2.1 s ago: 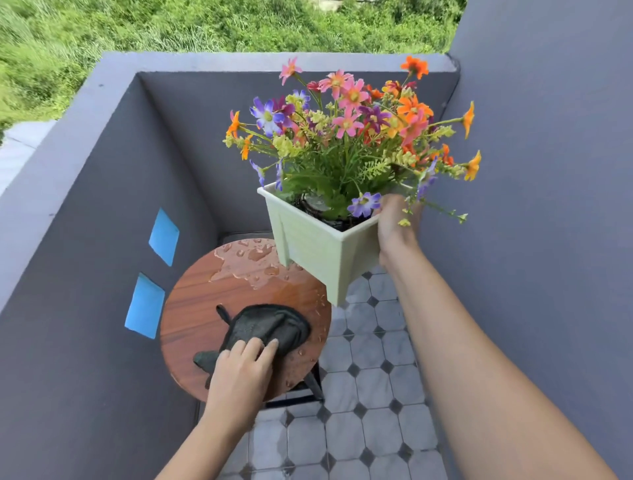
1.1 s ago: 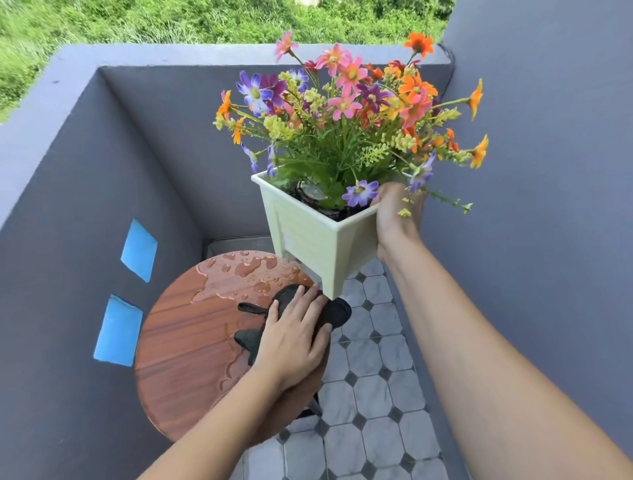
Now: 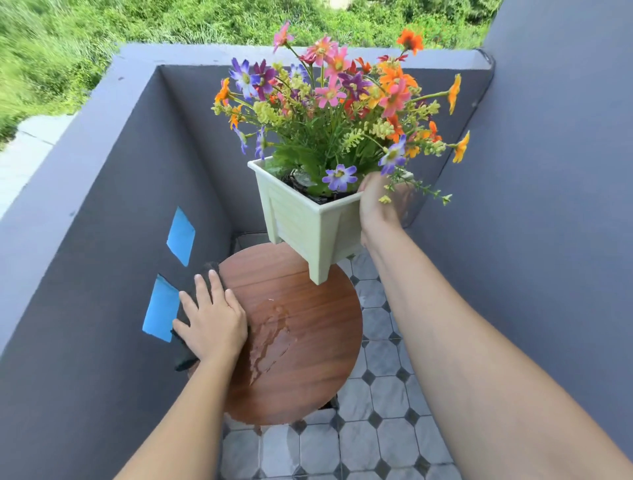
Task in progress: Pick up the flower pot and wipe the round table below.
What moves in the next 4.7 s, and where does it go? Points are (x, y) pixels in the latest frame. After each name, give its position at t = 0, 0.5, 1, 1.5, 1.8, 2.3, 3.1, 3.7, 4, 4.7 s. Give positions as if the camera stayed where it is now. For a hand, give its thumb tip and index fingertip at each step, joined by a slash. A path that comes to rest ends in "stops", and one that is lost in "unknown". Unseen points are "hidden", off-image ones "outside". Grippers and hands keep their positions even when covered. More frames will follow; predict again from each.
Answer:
white flower pot with colorful flowers: (329, 166) (328, 165) (352, 153) (364, 149) (365, 153) (366, 144) (367, 149) (370, 152) (371, 149) (370, 157)
black and yellow cloth: (195, 322) (232, 361) (360, 391) (316, 359) (305, 361) (311, 358) (308, 343) (230, 283) (308, 334) (203, 324)
left hand: (226, 292)/(210, 273) (284, 371)/(274, 355) (369, 400)/(385, 361) (309, 331)/(306, 334) (268, 311)/(264, 286) (311, 368)/(321, 343) (314, 346)/(327, 320) (245, 280)/(239, 260) (321, 346)/(326, 319) (197, 328)/(209, 303)
right hand: (368, 182)/(381, 186) (369, 180)/(381, 183) (395, 166)/(408, 172) (411, 170)/(422, 176) (407, 172)/(422, 176) (410, 171)/(427, 169) (409, 174)/(426, 173) (415, 175)/(424, 176) (420, 172)/(425, 178) (414, 181)/(416, 186)

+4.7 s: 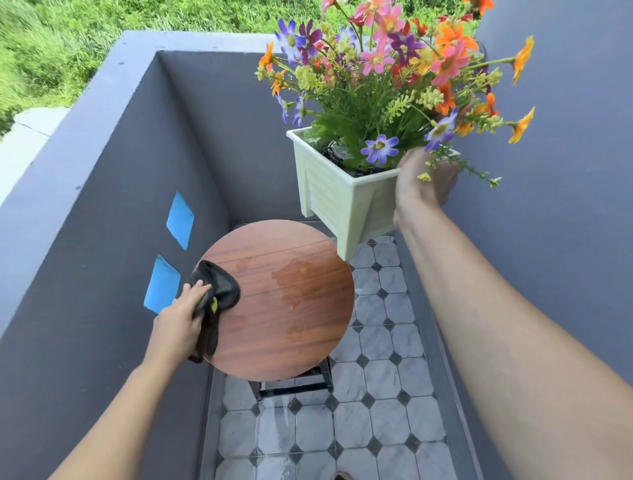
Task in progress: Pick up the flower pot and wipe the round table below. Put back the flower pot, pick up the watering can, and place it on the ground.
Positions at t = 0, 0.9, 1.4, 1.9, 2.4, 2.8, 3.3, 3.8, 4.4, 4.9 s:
white flower pot with colorful flowers: (370, 137) (378, 135) (386, 132) (351, 148) (273, 187) (259, 218) (261, 260) (259, 276) (278, 243) (278, 243)
black and yellow cloth: (208, 302) (233, 268) (341, 298) (251, 378) (169, 335) (179, 301) (180, 325) (182, 330) (140, 379) outside
left hand: (201, 307)/(212, 283) (230, 272)/(233, 252) (348, 301)/(360, 290) (233, 381)/(257, 380) (153, 301)/(168, 277) (201, 217)/(200, 252) (199, 256)/(197, 284) (188, 270)/(200, 279) (158, 297)/(164, 313) outside
right hand: (412, 160)/(414, 164) (418, 158)/(435, 156) (428, 151)/(441, 156) (391, 165)/(397, 176) (315, 200)/(323, 207) (302, 238)/(327, 246) (270, 290)/(329, 266) (274, 310)/(321, 278) (266, 367)/(284, 356) outside/(6, 331)

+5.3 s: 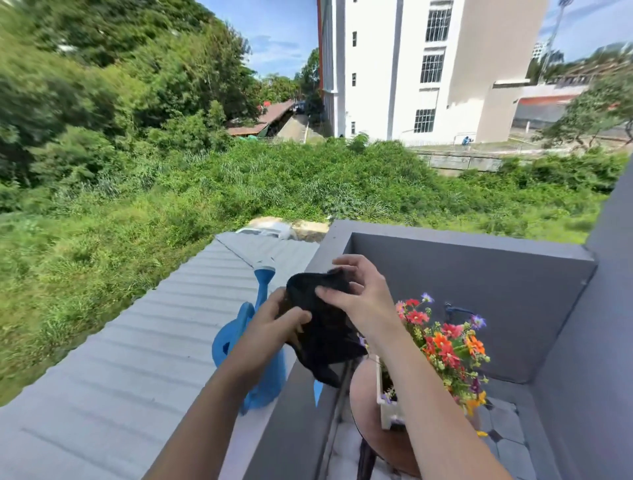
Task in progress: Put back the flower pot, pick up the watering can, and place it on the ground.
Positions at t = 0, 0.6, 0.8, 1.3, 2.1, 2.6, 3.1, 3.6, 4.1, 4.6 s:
black and yellow cloth: (323, 322) (233, 322) (221, 326) (230, 335) (250, 336) (289, 278) (563, 268) outside outside outside
blue watering can: (252, 361) (252, 361) (252, 361) (252, 361) (259, 371) (302, 300) (586, 304) outside outside outside
left hand: (313, 314)/(314, 302) (231, 282)/(239, 279) (214, 287)/(224, 286) (231, 299)/(226, 304) (255, 324)/(235, 330) (297, 256)/(283, 268) (595, 246)/(556, 264) outside/(625, 467) outside outside
right hand: (316, 293)/(328, 267) (249, 272)/(253, 265) (228, 269)/(239, 256) (256, 297)/(266, 289) (273, 333)/(280, 318) (324, 278)/(334, 260) outside/(625, 257) outside outside outside

